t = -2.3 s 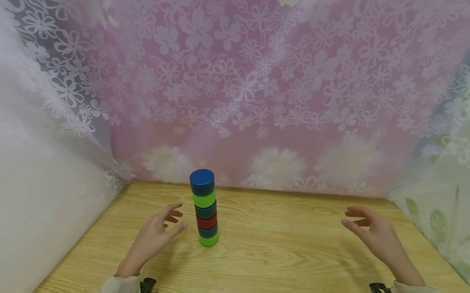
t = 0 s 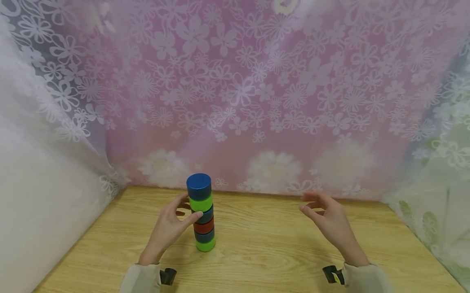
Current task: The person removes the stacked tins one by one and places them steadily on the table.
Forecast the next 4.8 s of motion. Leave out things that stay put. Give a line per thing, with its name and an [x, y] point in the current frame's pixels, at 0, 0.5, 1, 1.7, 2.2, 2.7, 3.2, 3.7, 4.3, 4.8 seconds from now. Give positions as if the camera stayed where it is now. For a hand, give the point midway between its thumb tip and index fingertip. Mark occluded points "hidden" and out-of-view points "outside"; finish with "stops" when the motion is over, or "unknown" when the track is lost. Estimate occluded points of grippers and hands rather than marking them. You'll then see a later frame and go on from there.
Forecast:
blue round tin: [199, 186] [199, 186] [199, 186] [199, 186] [199, 186] [199, 186] [199, 186] [201, 186] [225, 184] [238, 193]
right hand: [305, 199] [291, 197] [283, 193] [262, 189] [234, 188] [213, 182] [205, 183] [206, 185] [230, 184] [243, 193]

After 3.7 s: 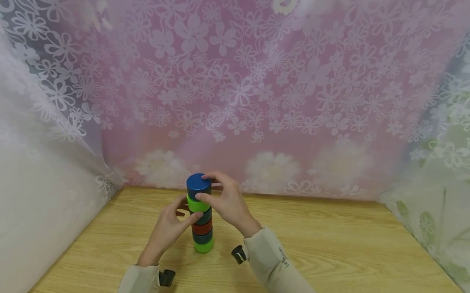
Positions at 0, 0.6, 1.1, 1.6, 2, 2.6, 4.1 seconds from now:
blue round tin: [199, 186] [224, 185] [237, 193] [245, 203] [247, 210] [250, 219] [250, 239]
right hand: [204, 186] [229, 184] [241, 194] [248, 203] [250, 210] [254, 221] [255, 240]

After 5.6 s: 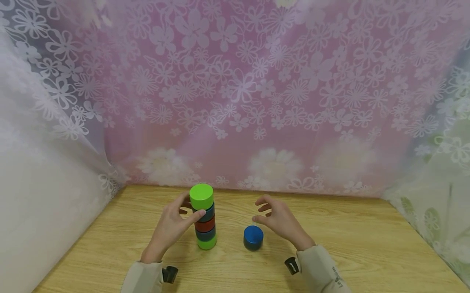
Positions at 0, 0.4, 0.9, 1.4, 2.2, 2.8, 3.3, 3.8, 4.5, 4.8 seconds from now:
green round tin: [202, 196] [202, 196] [202, 196] [202, 196] [202, 196] [202, 196] [202, 197] [212, 195] [227, 197] [232, 199]
right hand: [258, 211] [255, 204] [248, 198] [231, 195] [216, 194] [210, 196] [208, 196] [217, 194] [231, 197] [237, 198]

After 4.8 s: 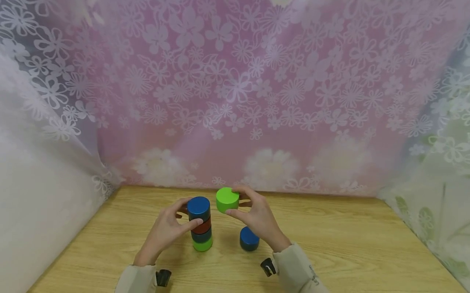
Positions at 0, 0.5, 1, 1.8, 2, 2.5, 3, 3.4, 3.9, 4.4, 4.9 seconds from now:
green round tin: [228, 200] [236, 204] [241, 207] [252, 211] [255, 212] [261, 215] [264, 222] [267, 225] [269, 231] [270, 237] [270, 239]
right hand: [233, 199] [240, 203] [246, 208] [256, 211] [259, 213] [265, 217] [270, 224] [272, 227] [273, 234] [275, 240] [275, 243]

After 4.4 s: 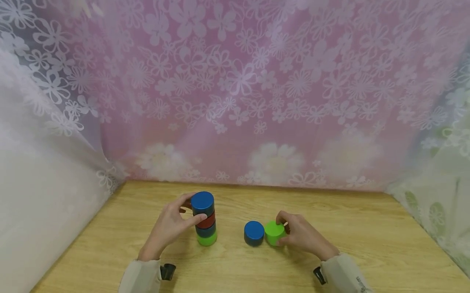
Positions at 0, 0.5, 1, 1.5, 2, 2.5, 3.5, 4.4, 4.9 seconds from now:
left hand: [209, 204] [209, 204] [209, 204] [209, 204] [209, 205] [210, 212] [209, 217] stops
right hand: [280, 236] [280, 239] [279, 228] [277, 214] [275, 207] [271, 204] [255, 196] [237, 197] [227, 199]

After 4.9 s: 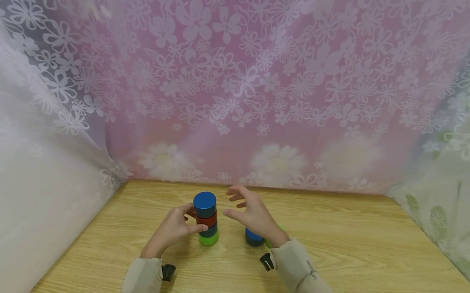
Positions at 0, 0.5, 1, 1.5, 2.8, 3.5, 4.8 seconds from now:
blue round tin: [205, 204] [205, 204] [205, 204] [205, 204] [221, 202] [234, 205] [254, 209]
right hand: [229, 200] [222, 200] [215, 200] [211, 201] [226, 200] [238, 203] [258, 207]

